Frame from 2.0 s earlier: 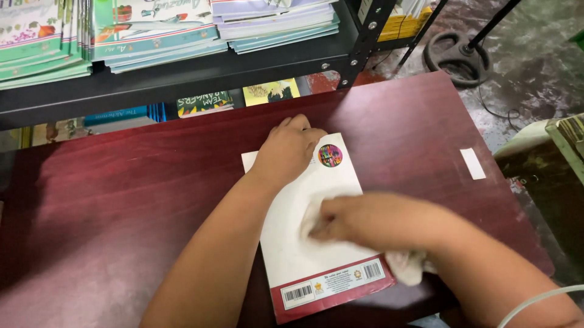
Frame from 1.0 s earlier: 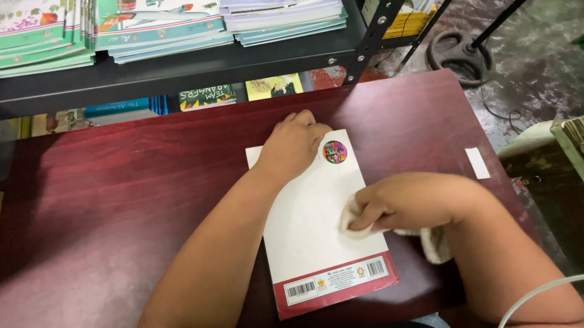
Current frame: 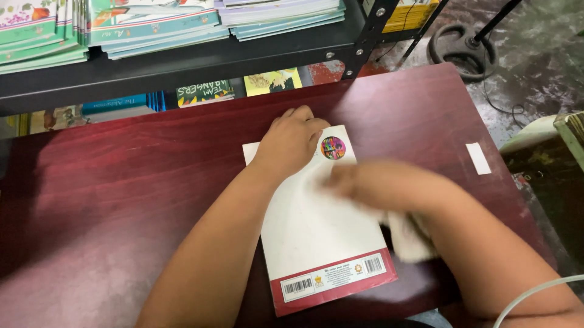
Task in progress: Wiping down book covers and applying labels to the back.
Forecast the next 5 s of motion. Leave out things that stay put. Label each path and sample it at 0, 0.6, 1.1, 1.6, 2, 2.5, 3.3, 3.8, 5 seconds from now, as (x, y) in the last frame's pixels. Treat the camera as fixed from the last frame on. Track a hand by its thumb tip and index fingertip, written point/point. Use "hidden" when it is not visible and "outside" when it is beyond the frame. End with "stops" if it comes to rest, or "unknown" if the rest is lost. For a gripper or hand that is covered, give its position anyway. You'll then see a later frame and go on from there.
white and red textbook: (317, 216) (317, 217) (316, 219) (318, 219) (320, 215) (318, 219) (328, 224) (333, 215) (308, 206)
cream cloth with red emblem: (397, 223) (380, 195) (367, 200) (374, 194) (370, 195) (364, 204) (392, 249) (380, 171) (391, 192)
left hand: (317, 132)/(327, 129) (328, 127)/(323, 135) (327, 119)/(318, 141) (324, 118)/(323, 122) (324, 117)/(323, 120) (320, 118)/(317, 120) (273, 163)/(274, 131) (331, 240)/(348, 218) (334, 230)/(340, 212)
right hand: (332, 199)/(329, 202) (341, 167)/(334, 161) (332, 165)/(339, 163) (338, 147)/(344, 147) (333, 155)/(339, 153) (313, 179)/(317, 175) (361, 193)/(363, 182) (322, 161)/(312, 149) (320, 175)/(298, 160)

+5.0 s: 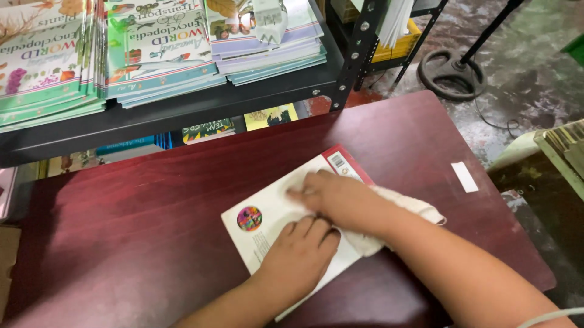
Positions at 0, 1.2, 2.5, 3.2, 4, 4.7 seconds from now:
white and red textbook: (306, 228) (346, 238) (343, 236) (307, 247) (302, 244) (300, 238)
cream cloth with red emblem: (383, 210) (374, 183) (392, 181) (396, 181) (394, 212) (397, 221)
left hand: (332, 249)/(336, 232) (361, 299)/(361, 247) (357, 293)/(359, 244) (346, 267)/(334, 225) (332, 238)/(301, 193) (329, 234)/(296, 188)
right hand: (316, 198)/(295, 185) (298, 199)/(314, 201) (321, 171)/(317, 162) (327, 171)/(315, 151) (332, 206)/(316, 180) (332, 221)/(311, 201)

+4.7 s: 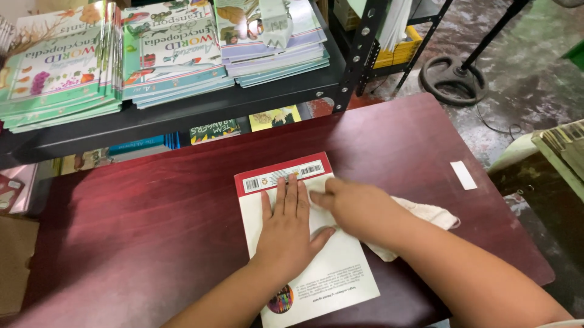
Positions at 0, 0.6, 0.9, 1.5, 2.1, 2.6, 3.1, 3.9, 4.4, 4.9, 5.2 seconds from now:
right hand: (335, 216)/(315, 198) (333, 224)/(319, 219) (324, 205)/(322, 202) (327, 208)/(322, 206) (329, 213)/(317, 213) (333, 218)/(316, 220) (334, 219)/(319, 222) (332, 216)/(317, 212) (329, 216)/(316, 217) (336, 220)/(318, 222) (336, 215)/(319, 217)

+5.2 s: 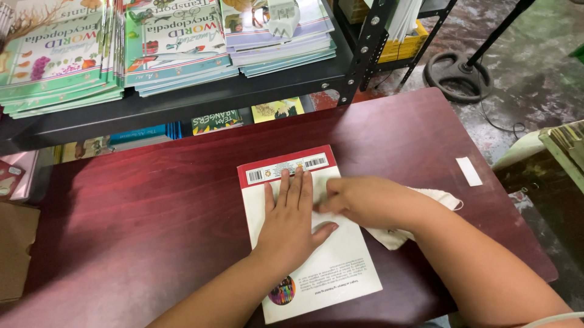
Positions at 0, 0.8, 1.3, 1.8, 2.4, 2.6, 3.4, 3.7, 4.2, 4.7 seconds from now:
cream cloth with red emblem: (396, 212) (398, 212) (399, 210) (403, 216) (406, 227) (397, 231) (395, 233) (395, 231) (387, 212) (374, 200)
left hand: (335, 225)/(306, 175) (335, 227)/(306, 175) (335, 225)/(307, 174) (335, 226)/(311, 181) (337, 229)/(311, 182) (338, 233)/(310, 181) (338, 233)/(312, 178) (338, 233)/(311, 178) (333, 221)/(313, 172) (293, 179)/(296, 161)
right hand: (340, 212)/(323, 213) (339, 223)/(321, 224) (355, 194)/(334, 191) (349, 202)/(338, 202) (352, 208)/(338, 197) (342, 209)/(329, 194) (339, 217)/(331, 207) (330, 212)/(326, 207) (317, 196)/(317, 179) (298, 239)/(302, 221)

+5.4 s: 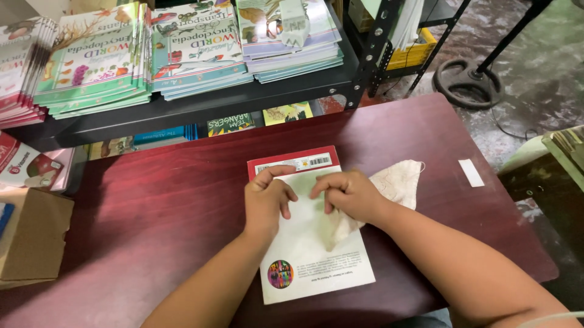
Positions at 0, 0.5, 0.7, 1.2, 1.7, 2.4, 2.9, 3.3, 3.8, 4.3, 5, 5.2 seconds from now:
white and red textbook: (308, 220) (313, 213) (327, 215) (307, 211) (339, 214) (319, 191) (329, 215) (326, 222) (324, 209) (322, 216) stops
cream cloth with red emblem: (383, 193) (393, 190) (393, 190) (383, 190) (398, 153) (358, 179) (360, 177) (364, 174) (360, 182) (371, 177) stops
left hand: (281, 189)/(291, 166) (281, 198)/(251, 176) (303, 208)/(271, 156) (312, 186)/(288, 139) (346, 221)/(343, 192) (284, 220)/(266, 209) (342, 278)/(335, 228) (289, 165)/(293, 143) (286, 157)/(300, 138) (297, 167)/(297, 144) stops
right hand: (332, 196)/(310, 194) (320, 200)/(307, 177) (318, 166)/(321, 141) (330, 151)/(330, 140) (384, 108)/(389, 102) (340, 197)/(333, 177) (329, 188)/(316, 155) (303, 190)/(302, 169) (295, 207)/(300, 194) (310, 185)/(311, 175) (311, 179)/(303, 155) (311, 178)/(302, 153)

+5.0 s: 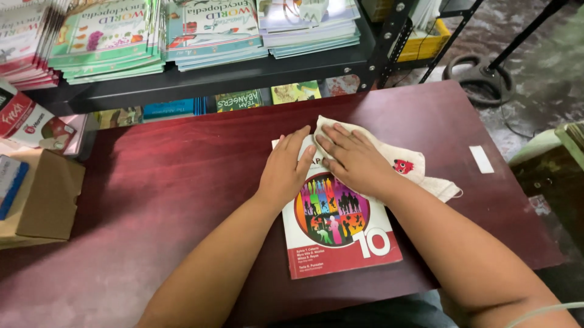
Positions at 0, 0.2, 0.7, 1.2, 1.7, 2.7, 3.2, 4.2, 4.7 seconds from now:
cream cloth with red emblem: (385, 164) (385, 162) (380, 178) (377, 183) (366, 188) (372, 174) (364, 191) (366, 192) (369, 187)
left hand: (313, 150)/(310, 129) (313, 148)/(310, 130) (309, 146)/(313, 129) stops
right hand: (325, 164)/(318, 139) (325, 162)/(316, 138) (315, 196)/(319, 189) (308, 209)/(303, 184) (306, 230)/(295, 203) (310, 205)/(307, 179) (306, 228)/(288, 201) (306, 224)/(290, 200) (308, 215)/(292, 192)

